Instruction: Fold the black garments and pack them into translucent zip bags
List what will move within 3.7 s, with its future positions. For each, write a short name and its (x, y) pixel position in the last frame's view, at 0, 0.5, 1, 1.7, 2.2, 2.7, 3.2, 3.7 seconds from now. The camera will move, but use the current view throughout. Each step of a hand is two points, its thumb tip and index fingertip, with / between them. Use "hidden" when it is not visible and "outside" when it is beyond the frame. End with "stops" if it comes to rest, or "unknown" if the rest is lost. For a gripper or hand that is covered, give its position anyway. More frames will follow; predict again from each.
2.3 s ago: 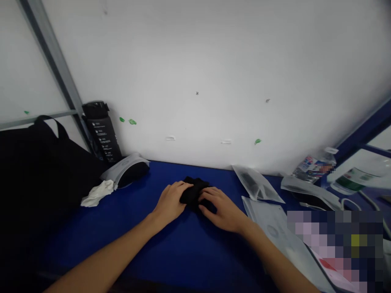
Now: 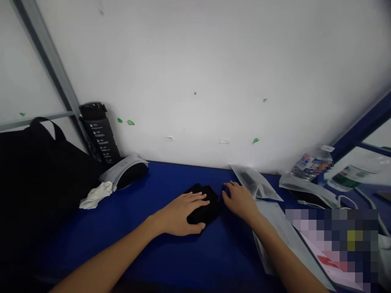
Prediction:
black garment: (205, 207) (205, 206) (205, 206) (204, 221) stops
translucent zip bag with logo: (279, 230) (276, 231) (272, 230) (252, 231) (200, 178) (199, 179) (198, 182) (197, 184)
left hand: (204, 228)/(211, 202) (204, 229)/(211, 202) (205, 229)/(211, 203) (214, 217)/(211, 213) (192, 183)/(187, 188) (193, 184)/(189, 191) (185, 190)/(188, 187) (180, 189)/(192, 188)
right hand: (224, 191)/(224, 184) (227, 191)/(221, 186) (230, 196)/(216, 187) (204, 212)/(202, 202) (209, 189)/(205, 186) (204, 193)/(202, 200) (207, 196)/(197, 185) (203, 199)/(192, 186)

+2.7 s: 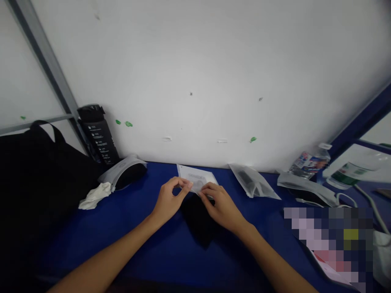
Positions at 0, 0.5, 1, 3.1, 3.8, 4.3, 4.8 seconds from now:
black garment: (201, 219) (201, 219) (201, 219) (188, 209) (192, 200) hidden hidden
left hand: (191, 184)/(186, 191) (183, 189)/(186, 187) (178, 189)/(190, 188) (185, 195)/(190, 188) (181, 198)/(195, 184) (183, 197)/(200, 183) (182, 199)/(201, 186)
right hand: (202, 192)/(199, 200) (204, 196)/(194, 185) (201, 199)/(189, 186) (200, 220)/(180, 204) (204, 208)/(192, 187) (187, 192)/(188, 187) unknown

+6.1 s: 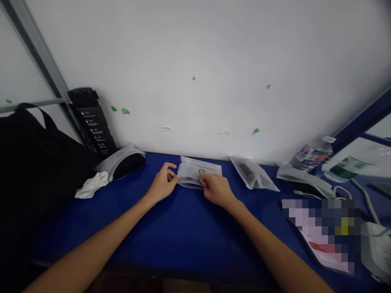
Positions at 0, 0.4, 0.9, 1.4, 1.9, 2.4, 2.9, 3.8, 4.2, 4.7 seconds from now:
translucent zip bag with logo: (199, 173) (196, 174) (198, 174) (189, 170) (189, 173) (200, 180) (250, 164) (261, 172) (259, 172) (258, 169)
translucent zip bag with dark contents: (253, 174) (253, 174) (253, 174) (253, 174) (253, 174) (253, 174) (253, 174) (253, 174) (253, 174) (234, 159)
left hand: (180, 175)/(177, 169) (180, 180)/(179, 175) (185, 182)/(184, 179) (178, 173)/(174, 168) (168, 168)/(167, 164) (179, 172)/(177, 168) (178, 171)/(178, 168) (180, 175)/(181, 173) stops
right hand: (208, 188)/(205, 187) (199, 189)/(203, 191) (185, 191)/(186, 194) (201, 179)/(204, 186) (213, 188)/(218, 190) (199, 195)/(199, 171) (241, 164)/(253, 157) (243, 174)/(234, 165) (241, 172)/(239, 172) (243, 168)/(238, 170)

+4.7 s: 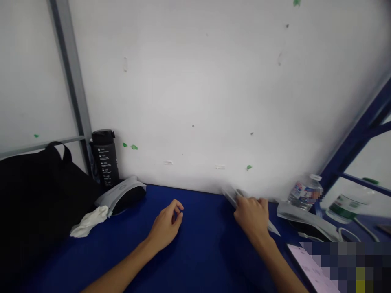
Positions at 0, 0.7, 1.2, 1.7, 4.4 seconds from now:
translucent zip bag with logo: (257, 208) (257, 219) stops
translucent zip bag with dark contents: (232, 196) (197, 207) (188, 206) (179, 204) (169, 220)
left hand: (181, 213)/(183, 211) (181, 214)/(183, 209) (173, 211)/(176, 213) (190, 221)/(191, 219) (188, 223)/(185, 222)
right hand: (244, 205)/(239, 207) (198, 220)/(194, 220) (210, 217)/(208, 218) (198, 221)/(196, 218) outside

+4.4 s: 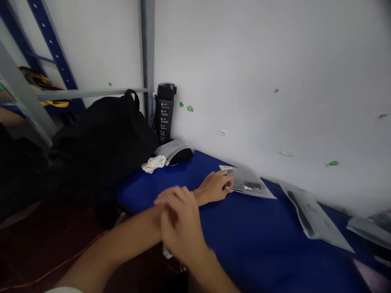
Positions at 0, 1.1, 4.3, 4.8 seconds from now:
crumpled white tissue: (154, 164) (179, 203) hidden (161, 185)
right hand: (162, 213)/(146, 209) (195, 198)/(201, 176) unknown

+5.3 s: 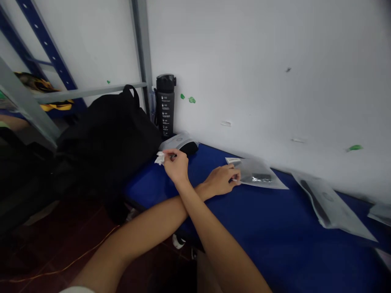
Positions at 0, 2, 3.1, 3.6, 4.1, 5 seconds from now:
translucent zip bag with dark contents: (257, 173) hidden (260, 170) (262, 170) (251, 168) (249, 165)
right hand: (167, 155)/(162, 152) (217, 174)/(221, 182) (250, 179)/(242, 175) (242, 178)/(238, 178) (259, 177)/(250, 177) (259, 179)/(249, 160)

